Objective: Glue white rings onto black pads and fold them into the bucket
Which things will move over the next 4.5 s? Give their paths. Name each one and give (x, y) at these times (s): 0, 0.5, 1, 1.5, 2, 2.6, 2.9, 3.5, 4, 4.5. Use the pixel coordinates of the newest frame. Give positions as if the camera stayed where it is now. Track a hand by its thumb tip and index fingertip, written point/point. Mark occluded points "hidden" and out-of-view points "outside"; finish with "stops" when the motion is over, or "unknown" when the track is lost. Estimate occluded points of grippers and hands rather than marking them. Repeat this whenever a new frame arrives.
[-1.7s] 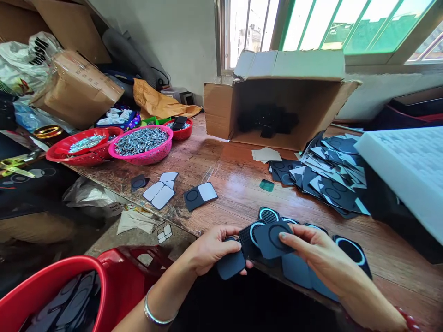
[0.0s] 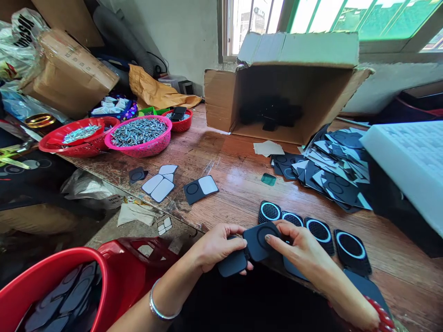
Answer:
black hinged charger stand with white ring: (242, 255) (242, 256) (245, 256) (251, 238) (256, 234) (257, 241) (256, 242) (256, 246) (231, 259) hidden
black adhesive pad with embossed circle: (262, 242) (262, 241) (261, 242) (260, 229) (267, 227) (269, 226) (269, 225) (268, 228) (250, 243) hidden
left hand: (255, 244)/(254, 239) (253, 244)/(258, 235) (253, 248)/(264, 239) (254, 231)/(261, 221) (260, 224)/(269, 218) (265, 230)/(268, 222) (265, 231)/(267, 222) (265, 235)/(266, 226) (231, 231)/(224, 255) unknown
right hand: (264, 233)/(264, 244) (268, 233)/(279, 250) (268, 236)/(275, 243) (282, 238)/(273, 220) (287, 232)/(279, 215) (291, 220)/(291, 223) (289, 218)/(290, 223) (282, 219)/(294, 207) (260, 213)/(258, 232) (215, 201)/(208, 194)

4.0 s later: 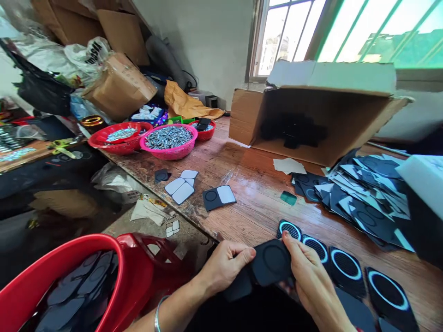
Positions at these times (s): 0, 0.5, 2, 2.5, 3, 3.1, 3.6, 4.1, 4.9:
black hinged charger stand with white ring: (289, 233) (289, 233) (289, 233) (289, 233) (289, 233) (289, 233) (273, 236) (259, 274) (262, 277)
black adhesive pad with embossed circle: (219, 197) (219, 197) (268, 262) (302, 278) (339, 257) (337, 255) (330, 261) (282, 262) (282, 265)
white backing paper: (226, 195) (226, 195) (256, 265) (193, 192) (200, 191) stops
right hand: (283, 232)/(279, 252) (233, 212)/(227, 204) (276, 291)/(260, 290) (324, 292)/(329, 281) (361, 269)/(366, 262) (360, 268)/(361, 265) (354, 269)/(351, 271) (299, 259)/(300, 267) (296, 260)/(300, 271)

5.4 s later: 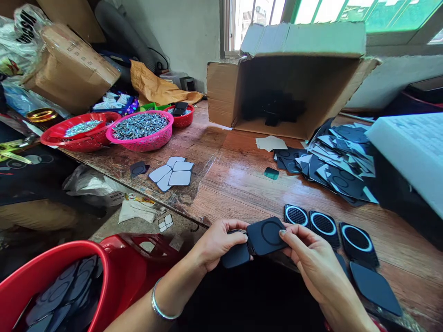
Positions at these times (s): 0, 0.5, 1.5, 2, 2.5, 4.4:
black hinged charger stand with white ring: (244, 250) (246, 251) (243, 246) (248, 246) (263, 272) (135, 268)
black adhesive pad with embossed circle: (267, 236) (266, 237) (262, 235) (262, 235) (269, 248) (164, 233)
left hand: (254, 240)/(254, 231) (255, 240)/(254, 233) (253, 238)/(254, 232) (254, 239)/(258, 234) (276, 259)/(275, 254) (170, 246)/(169, 232)
right hand: (278, 228)/(286, 239) (278, 230)/(284, 241) (276, 228)/(280, 242) (275, 228)/(285, 241) (268, 219)/(268, 232) (210, 259)/(214, 250)

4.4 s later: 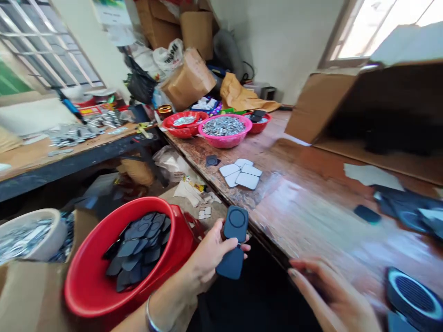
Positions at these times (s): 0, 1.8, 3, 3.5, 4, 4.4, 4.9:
black hinged charger stand with white ring: (233, 243) (283, 275) (316, 278) (299, 291) (294, 294) stops
black adhesive pad with embossed circle: (236, 224) (287, 257) (319, 299) (338, 297) (324, 294) (318, 293) (340, 300)
left hand: (245, 239)/(236, 225) (290, 280)/(291, 270) (328, 294)/(318, 276) (308, 282)/(312, 282) (304, 288)/(309, 285) (302, 287)/(308, 283) (311, 290)/(300, 277)
right hand: (289, 275)/(288, 268) (299, 258)/(302, 260) outside/(326, 329) (372, 307)/(356, 302) (353, 299)/(341, 294) (346, 297)/(335, 294) (361, 300)/(363, 322)

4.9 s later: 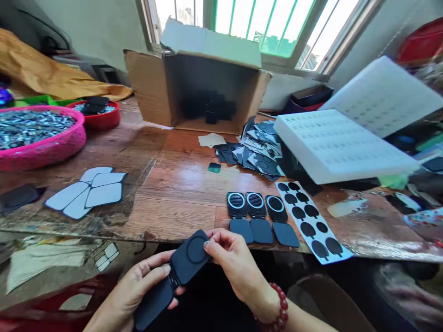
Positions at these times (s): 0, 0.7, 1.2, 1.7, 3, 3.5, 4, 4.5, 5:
black adhesive pad with embossed circle: (191, 255) (199, 258) (208, 256) (205, 260) (192, 257) stops
right hand: (200, 243)/(208, 253) (209, 243)/(216, 253) (218, 243)/(224, 251) (220, 245)/(226, 256) (203, 244)/(206, 247) (204, 243)/(204, 244) (203, 244)/(205, 246) (201, 246)/(209, 252) (202, 246)/(209, 256)

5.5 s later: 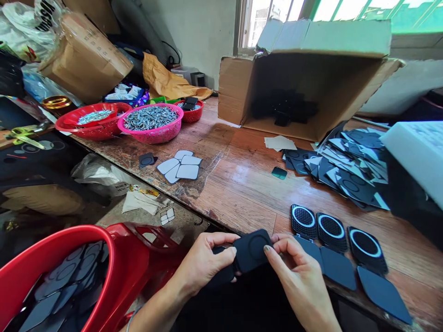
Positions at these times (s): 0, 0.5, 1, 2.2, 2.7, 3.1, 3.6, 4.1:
black hinged charger stand with white ring: (233, 266) (225, 263) (234, 266) (232, 261) (235, 262) (239, 257) (240, 262) (230, 272)
black adhesive pad with embossed circle: (253, 250) (244, 245) (246, 243) (239, 237) (240, 239) (243, 235) (243, 238) (231, 243)
left hand: (244, 252)/(249, 245) (236, 247)/(240, 241) (239, 258)/(240, 251) (236, 252)/(239, 248) (247, 265)/(248, 241) (251, 258)/(250, 235) (254, 255)/(254, 242) (240, 258)/(245, 250)
right hand: (266, 243)/(274, 260) (257, 243)/(277, 247) (255, 216)/(251, 230) (253, 227)/(250, 233) (251, 233)/(249, 218) (262, 237)/(264, 215) (256, 244)/(259, 220) (248, 247)/(248, 230)

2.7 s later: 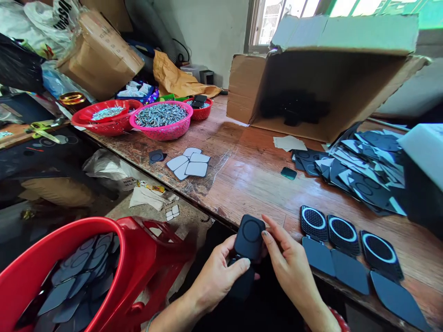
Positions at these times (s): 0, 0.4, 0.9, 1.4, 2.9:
black hinged charger stand with white ring: (245, 259) (250, 255) (251, 260) (240, 268) (250, 258)
black adhesive pad with embossed circle: (250, 237) (254, 233) (254, 236) (242, 240) (251, 240)
left hand: (259, 262)/(259, 239) (262, 256)/(260, 234) (266, 253)/(264, 241) (251, 256)/(255, 249) (254, 265)/(260, 238)
right hand: (262, 232)/(259, 217) (273, 236)/(274, 215) (266, 243)/(269, 220) (258, 246)/(258, 229) (251, 236)/(258, 225)

